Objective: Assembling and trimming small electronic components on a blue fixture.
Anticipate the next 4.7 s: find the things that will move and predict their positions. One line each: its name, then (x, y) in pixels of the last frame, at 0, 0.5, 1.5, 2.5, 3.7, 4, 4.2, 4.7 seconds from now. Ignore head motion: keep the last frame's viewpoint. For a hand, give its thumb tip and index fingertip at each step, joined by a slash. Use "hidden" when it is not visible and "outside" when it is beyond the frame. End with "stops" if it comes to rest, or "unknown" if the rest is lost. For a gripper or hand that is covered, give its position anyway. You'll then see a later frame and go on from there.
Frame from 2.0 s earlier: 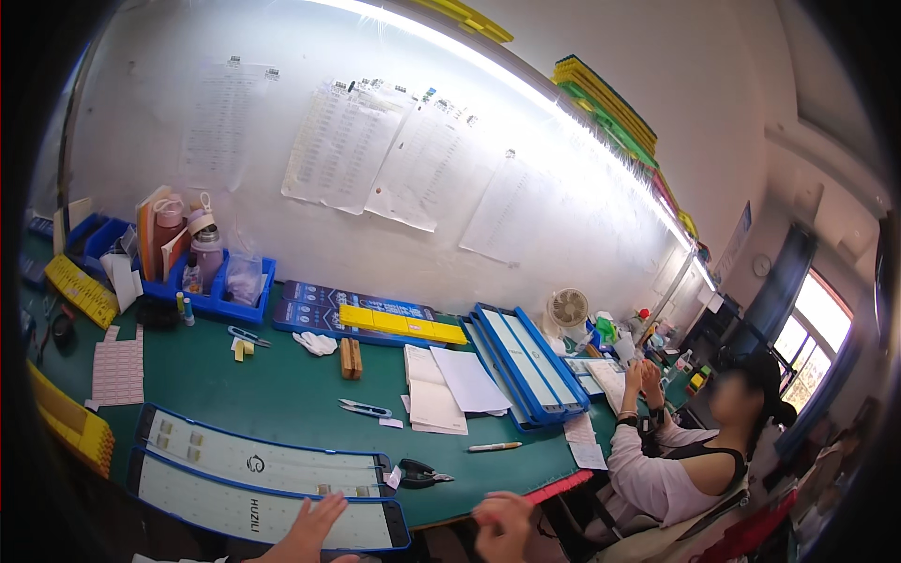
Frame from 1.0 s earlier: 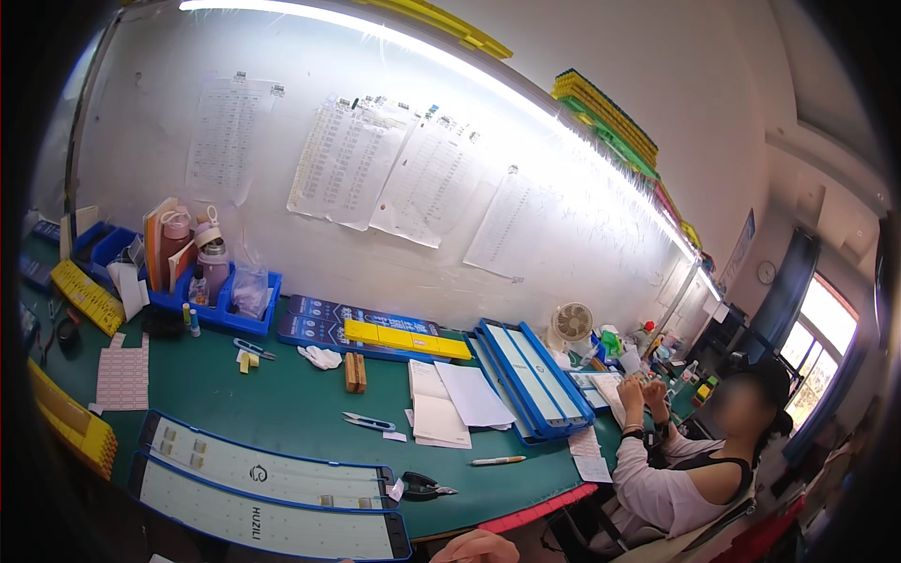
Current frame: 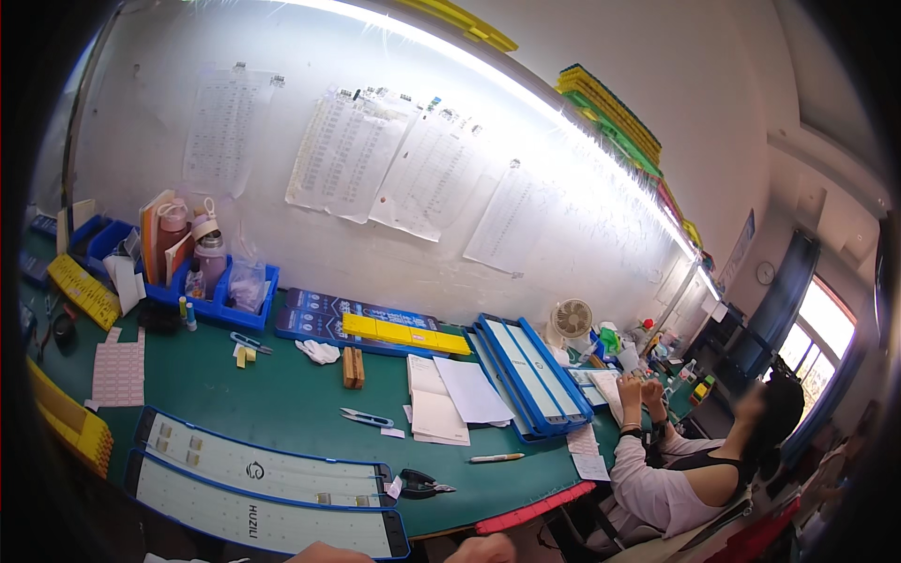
thin fishing line with hooks: hidden hidden hidden (354, 476) (237, 482) (215, 458) (210, 424) (161, 428)
left hand: outside outside outside (239, 497)/(251, 512) (233, 486)/(235, 497) (187, 465)/(193, 471) (154, 446)/(138, 426) (160, 454)/(140, 428)
right hand: outside outside outside/(556, 562) (509, 435)/(507, 433) (249, 496)/(230, 473) (242, 454)/(238, 446) (203, 410)/(209, 414) (163, 426)/(166, 425)

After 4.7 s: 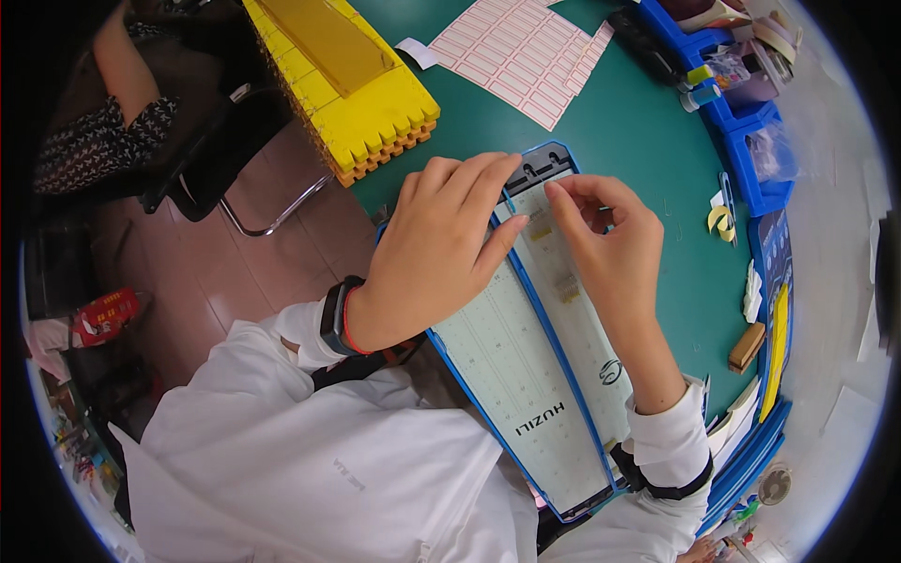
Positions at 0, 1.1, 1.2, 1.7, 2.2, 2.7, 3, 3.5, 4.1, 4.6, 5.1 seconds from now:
black-handled pliers: (642, 485) (642, 485) (642, 485) (642, 485) (642, 485) (642, 485) (672, 513) (657, 469) (650, 473) stops
thin fishing line with hooks: (548, 189) (619, 286) (620, 289) (628, 312) (611, 354) (603, 374) (610, 382) (615, 395) (610, 399) stops
left hand: (509, 223)/(511, 161) (519, 245)/(534, 189) (520, 244)/(535, 188) (524, 249)/(533, 194) (575, 472)/(623, 420) (569, 448)/(614, 424) (575, 440)/(619, 414) (567, 440)/(613, 418) stops
right hand: (556, 192)/(561, 192) (685, 361)/(696, 350) (684, 368)/(693, 358) (685, 419)/(693, 412) (616, 445)/(636, 430) (613, 490)/(656, 467) (664, 508)/(686, 503) (684, 476)/(670, 475) (681, 476)/(667, 482) stops

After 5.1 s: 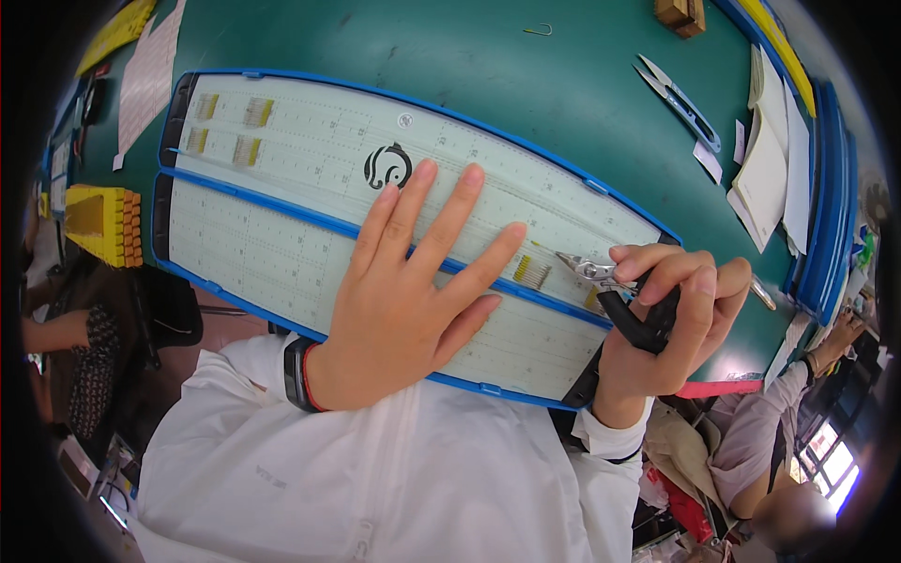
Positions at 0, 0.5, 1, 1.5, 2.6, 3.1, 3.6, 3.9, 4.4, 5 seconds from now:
black-handled pliers: (624, 293) hidden hidden hidden hidden (662, 325) stops
thin fishing line with hooks: (450, 215) (402, 107) (405, 94) (446, 62) (631, 272) (502, 239) (503, 242) (500, 243) stops
left hand: (476, 300)/(517, 232) (492, 298)/(520, 226) (505, 304)/(529, 227) (477, 306)/(515, 240) (523, 329)/(554, 257) (532, 344)/(570, 276) (533, 345)/(572, 280) unknown
right hand: (719, 276)/(704, 292) (570, 55)/(579, 46) (688, 113)/(702, 112) (574, 49)/(582, 42) (688, 301)/(714, 299) (756, 351)/(720, 331) (756, 341)/(718, 325) (755, 334)/(716, 322) unknown

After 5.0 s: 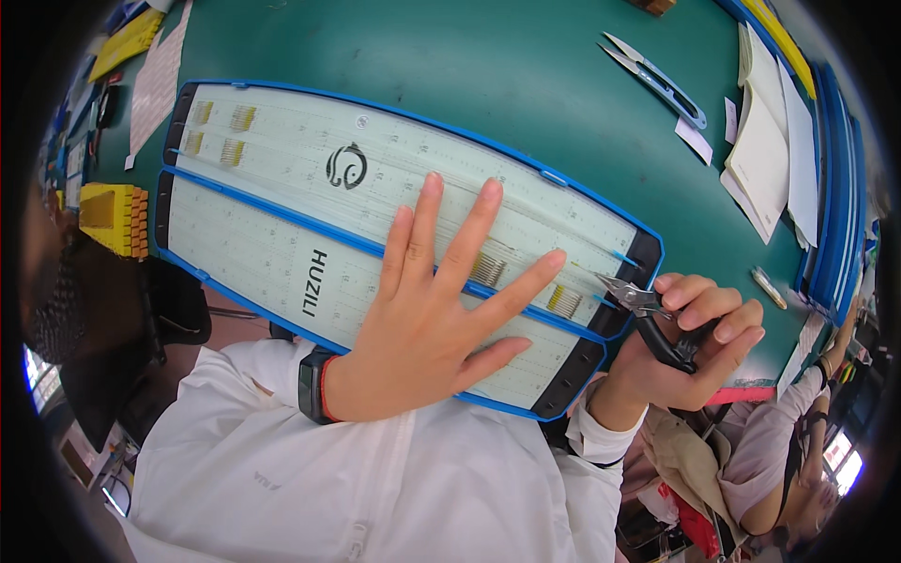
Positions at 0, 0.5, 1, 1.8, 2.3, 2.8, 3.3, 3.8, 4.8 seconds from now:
black-handled pliers: (653, 315) (646, 328) (644, 329) (692, 311) (712, 302) stops
thin fishing line with hooks: hidden hidden hidden hidden (747, 388) (751, 410) (544, 507) (421, 152) (221, 111)
right hand: (761, 337)/(724, 326) (754, 343)/(714, 338) (751, 345)/(709, 342) (683, 295)/(710, 281) (740, 398)/(747, 395) (743, 418)/(743, 421) outside/(674, 530) (733, 123)/(719, 119) (214, 109)/(233, 97)

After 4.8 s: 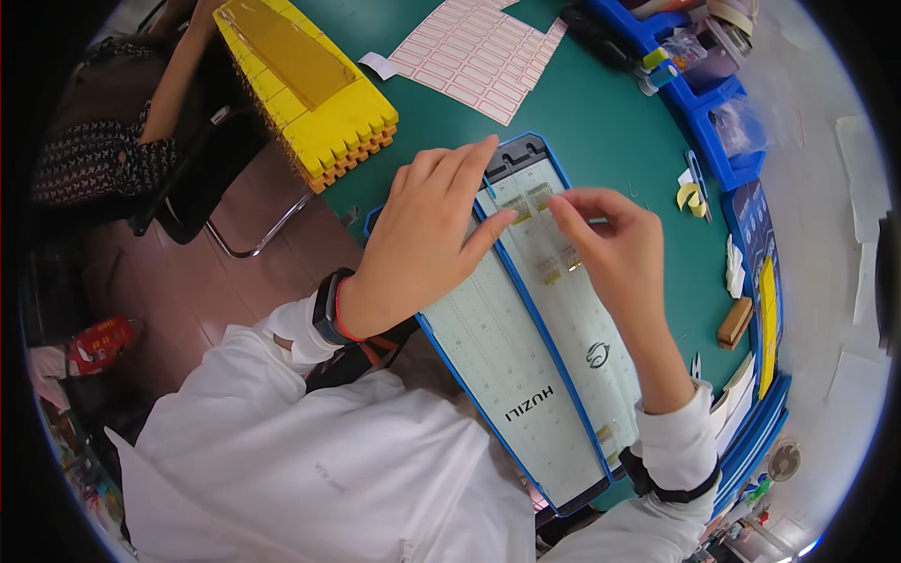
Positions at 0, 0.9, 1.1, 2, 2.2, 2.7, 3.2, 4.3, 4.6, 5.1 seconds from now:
black-handled pliers: (648, 483) (648, 483) (648, 483) (648, 483) (648, 483) (648, 483) (648, 483) (652, 456) stops
thin fishing line with hooks: (549, 205) (517, 181) (552, 222) (604, 267) (602, 312) (590, 370) (596, 371) (602, 386) stops
left hand: (503, 216)/(493, 140) (511, 235)/(491, 149) (512, 250)/(519, 175) (504, 238)/(513, 180) (497, 230)/(503, 173) (564, 466)/(612, 411) (567, 434)/(612, 401) (554, 439)/(598, 408) stops
right hand: (557, 207)/(561, 207) (523, 177)/(531, 181) (562, 225)/(568, 229) (688, 350)/(687, 332) (674, 417)/(689, 404) (636, 426)/(655, 407) (692, 539)/(712, 529) (681, 468)/(666, 467) stops

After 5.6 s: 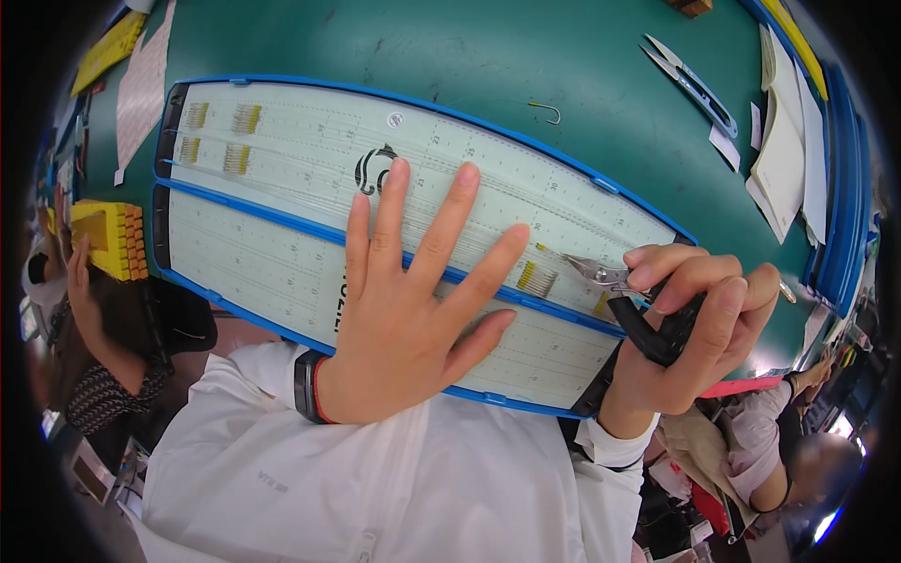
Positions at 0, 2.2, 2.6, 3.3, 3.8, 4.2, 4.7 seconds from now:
black-handled pliers: (631, 297) (635, 299) (634, 295) hidden hidden hidden (731, 230)
thin fishing line with hooks: (448, 215) (444, 216) (447, 214) (541, 112) (399, 102) (453, 213) (492, 243)
left hand: (486, 315)/(519, 239) (490, 316)/(522, 243) (490, 314)/(522, 240) (476, 298)/(505, 221) (496, 314)/(511, 235) (474, 316)/(494, 233) (542, 347)/(580, 274)
right hand: (742, 287)/(717, 301) (746, 292)/(718, 301) (746, 288)/(718, 294) (625, 139)/(640, 107) (586, 120)/(570, 104) (709, 283)/(726, 260) (666, 275)/(688, 234)

